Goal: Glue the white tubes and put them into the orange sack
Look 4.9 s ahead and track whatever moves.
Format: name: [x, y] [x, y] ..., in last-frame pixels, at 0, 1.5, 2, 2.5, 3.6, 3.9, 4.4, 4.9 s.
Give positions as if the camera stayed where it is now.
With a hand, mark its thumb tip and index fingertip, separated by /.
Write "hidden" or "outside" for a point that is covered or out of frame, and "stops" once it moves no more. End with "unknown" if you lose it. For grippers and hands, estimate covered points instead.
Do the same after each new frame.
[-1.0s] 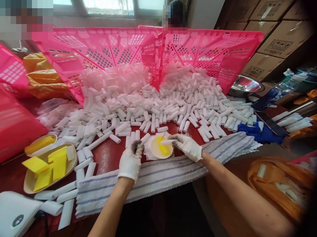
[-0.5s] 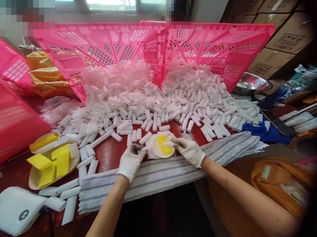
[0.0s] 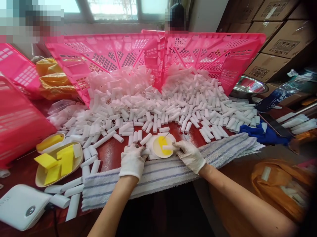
white plastic tube: [169, 147] [190, 183] hidden hidden hidden hidden hidden hidden
white plastic tube: [144, 152] [182, 182] hidden hidden hidden hidden hidden hidden
white plastic tube: [131, 140] [131, 140] [130, 139] [133, 152] [171, 183] [173, 180] [168, 181] [170, 204]
white plastic tube: hidden hidden hidden [202, 134] [192, 169] [187, 169] [185, 187] [187, 207]
left hand: [147, 154]/[145, 149] [187, 173]/[188, 183] [127, 145]/[134, 142] [140, 152]/[138, 145] [174, 191]/[182, 174] [187, 190]/[178, 171] [178, 181]/[176, 184] [196, 222]/[180, 192]
right hand: [174, 149]/[172, 143] [192, 174]/[192, 184] unknown

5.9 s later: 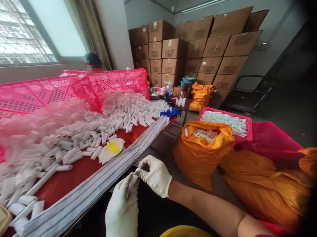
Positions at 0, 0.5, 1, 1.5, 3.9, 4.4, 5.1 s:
white plastic tube: hidden hidden hidden hidden [140, 149] [121, 154] [94, 161]
white plastic tube: [139, 172] [139, 188] [139, 189] [140, 179] hidden [170, 115] [169, 115]
left hand: [133, 190]/[137, 175] [143, 191]/[139, 182] [145, 191]/[138, 183] [142, 189]/[137, 178] [138, 146]/[142, 150] unknown
right hand: [135, 173]/[140, 170] [141, 179]/[144, 180] [139, 178]/[143, 180] [138, 167]/[145, 169] unknown

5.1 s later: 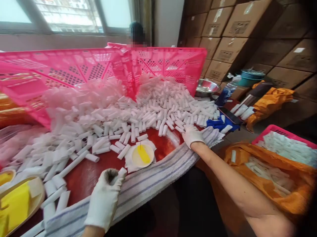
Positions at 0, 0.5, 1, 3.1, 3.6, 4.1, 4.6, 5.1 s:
white plastic tube: [121, 174] [118, 168] [119, 165] [162, 177] hidden hidden hidden hidden
white plastic tube: [181, 130] [145, 152] [145, 152] [169, 175] hidden hidden hidden hidden
white plastic tube: [115, 149] [115, 149] [115, 149] [115, 149] [117, 148] [112, 162] [115, 164] [108, 168]
white plastic tube: hidden hidden hidden hidden hidden [179, 130] [147, 151] [146, 154]
left hand: [126, 172]/[120, 172] [121, 168]/[119, 162] [119, 166]/[115, 165] [154, 167]/[159, 169] [112, 151]/[119, 143] [116, 164]/[117, 158] [118, 164]/[118, 156] [113, 165]/[110, 163]
right hand: [181, 133]/[181, 127] [149, 152]/[147, 148] [150, 151]/[146, 146] [174, 163]/[173, 169] [233, 141]/[230, 141] [178, 132]/[181, 132] [150, 149]/[148, 148] [150, 154]/[147, 150]

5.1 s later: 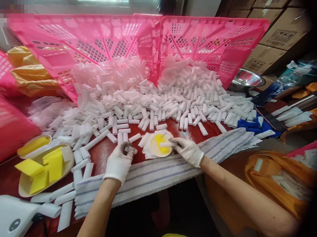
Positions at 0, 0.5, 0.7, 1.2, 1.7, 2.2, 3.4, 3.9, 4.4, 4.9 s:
thin wooden stick: [163, 134] [163, 134] [163, 134] [163, 134] [163, 134] [163, 134] hidden hidden [176, 131] [169, 140]
white plastic tube: [127, 149] [131, 154] [133, 154] [153, 155] [159, 158] [165, 174] hidden hidden hidden hidden
white plastic tube: [167, 144] [167, 148] [168, 148] [173, 152] [181, 152] [175, 169] hidden hidden hidden hidden
left hand: [133, 148]/[131, 146] [133, 154]/[131, 149] [135, 153]/[132, 148] [157, 156]/[151, 148] [164, 160]/[163, 152] [167, 160]/[169, 178] unknown
right hand: [172, 146]/[169, 141] [172, 150]/[169, 145] [172, 149]/[169, 145] [180, 147]/[178, 147] [187, 147]/[183, 146] [181, 164]/[181, 166] [187, 138]/[190, 126] unknown

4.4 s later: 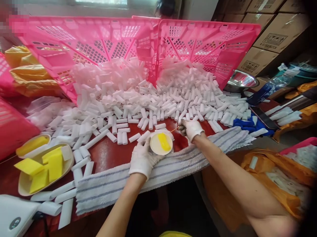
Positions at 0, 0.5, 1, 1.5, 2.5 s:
thin wooden stick: [174, 130] [167, 138] [174, 139] [175, 138] [165, 131]
right hand: [180, 121]/[180, 124] [168, 131]/[169, 136] [179, 130]/[181, 136] [181, 128]/[182, 134] [164, 123]/[167, 129]

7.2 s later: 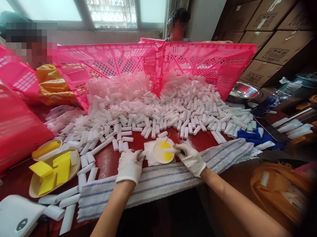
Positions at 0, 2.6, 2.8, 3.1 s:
left hand: [143, 156]/[142, 151] [133, 149]/[133, 144] [140, 149]/[140, 142] [141, 150]/[141, 146]
right hand: [176, 152]/[174, 146] [199, 133]/[194, 132] unknown

